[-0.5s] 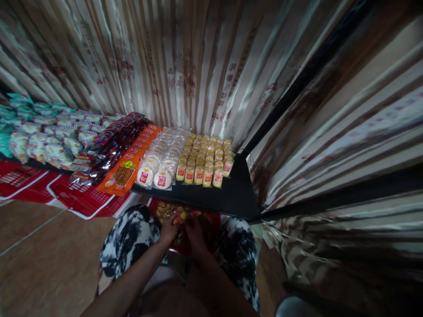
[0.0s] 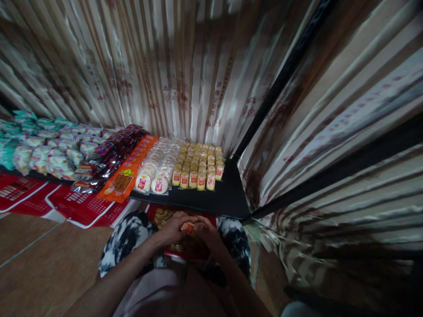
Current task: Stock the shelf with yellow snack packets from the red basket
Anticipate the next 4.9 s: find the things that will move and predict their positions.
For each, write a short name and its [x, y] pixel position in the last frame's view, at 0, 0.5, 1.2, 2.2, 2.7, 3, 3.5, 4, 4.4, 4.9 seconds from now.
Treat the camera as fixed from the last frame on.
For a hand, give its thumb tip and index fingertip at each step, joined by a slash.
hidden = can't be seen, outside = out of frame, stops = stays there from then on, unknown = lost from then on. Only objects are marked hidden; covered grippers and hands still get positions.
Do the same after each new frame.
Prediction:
yellow snack packet: [188, 227] [215, 202] [221, 179] stops
yellow snack packet: hidden hidden hidden hidden hidden hidden hidden [184, 229] [192, 220] [219, 197]
left hand: [184, 232]/[196, 221] [205, 211]/[208, 200] [224, 194]/[225, 183] [212, 215]/[220, 211] [177, 243]/[179, 240] unknown
right hand: [195, 226]/[195, 220] [218, 209]/[217, 204] [225, 184]/[224, 182] [220, 197]/[220, 191] unknown

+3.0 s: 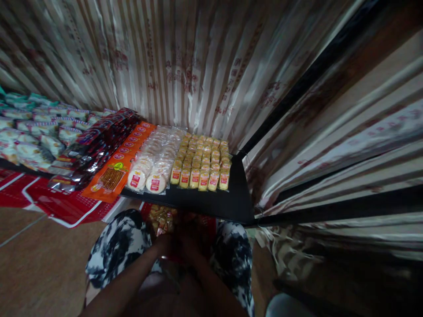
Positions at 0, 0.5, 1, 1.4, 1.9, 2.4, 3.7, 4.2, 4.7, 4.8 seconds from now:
yellow snack packet: hidden hidden [182, 232] [193, 226] [224, 200] [225, 186] stops

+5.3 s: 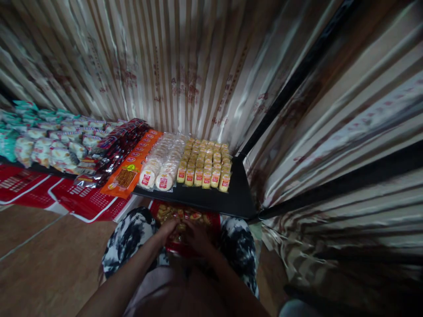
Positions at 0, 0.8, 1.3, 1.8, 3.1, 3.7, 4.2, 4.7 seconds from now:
yellow snack packet: [181, 226] [215, 209] [232, 197] [227, 186] stops
yellow snack packet: hidden hidden hidden hidden hidden hidden [177, 214] [199, 223]
left hand: [181, 220]/[181, 225] [213, 218]/[209, 214] [224, 205]/[226, 200] [222, 200]/[227, 191] unknown
right hand: [187, 233]/[182, 222] [218, 209]/[216, 203] [235, 200]/[235, 193] [230, 190]/[230, 183] unknown

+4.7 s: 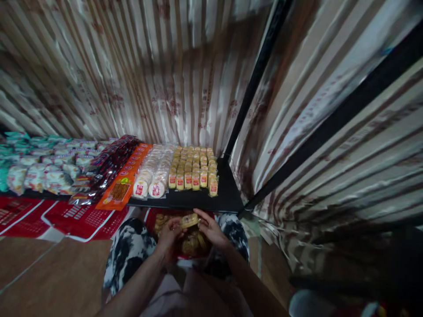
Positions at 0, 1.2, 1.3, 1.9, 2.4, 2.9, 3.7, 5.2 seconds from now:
yellow snack packet: [190, 220] [215, 203] [219, 193] [228, 158] [226, 152] [217, 153] stops
left hand: [184, 229]/[180, 220] [210, 207]/[207, 207] [216, 201]/[212, 201] [223, 171]/[227, 165] [219, 160]/[220, 155] [217, 159]/[217, 156] [212, 165]/[217, 164] [220, 160]/[220, 158]
right hand: [196, 225]/[193, 211] [225, 202]/[221, 203] [227, 194]/[223, 193] [228, 161]/[231, 156] [227, 154]/[228, 150] [219, 155]/[219, 154] [227, 168]/[228, 168] [221, 160]/[220, 158]

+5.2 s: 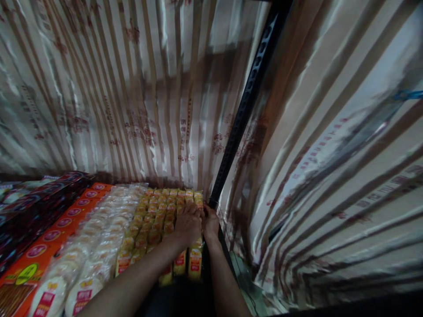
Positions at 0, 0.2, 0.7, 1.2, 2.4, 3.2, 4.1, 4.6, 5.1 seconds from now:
yellow snack packet: hidden hidden hidden hidden hidden [194, 233] [204, 254] [206, 222] hidden
yellow snack packet: [195, 263] [195, 263] [194, 263] [194, 264] [202, 215] [200, 213] [200, 213] hidden hidden
left hand: [200, 219]/[202, 213] [199, 220]/[201, 211] [193, 245]/[201, 234] [188, 279]/[192, 259] [204, 233]/[206, 223] [192, 258]/[201, 239] [202, 285]/[202, 257] [212, 250]/[214, 230] [203, 277]/[209, 252]
right hand: [203, 211]/[202, 206] [202, 210]/[200, 207] [206, 210]/[206, 207] [197, 277]/[200, 266] [204, 222]/[205, 216] [202, 220]/[208, 212] [204, 264]/[206, 251] [211, 234]/[210, 224] unknown

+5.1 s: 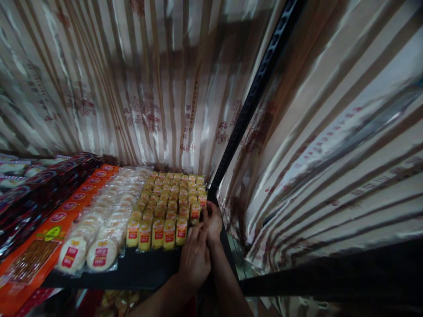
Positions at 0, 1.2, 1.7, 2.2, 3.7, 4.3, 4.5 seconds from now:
yellow snack packet: [195, 212] [195, 231] [215, 206] [205, 204] stops
left hand: [202, 246]/[209, 227] [188, 266]/[197, 246] [208, 212]/[207, 195] [204, 179]/[204, 175] unknown

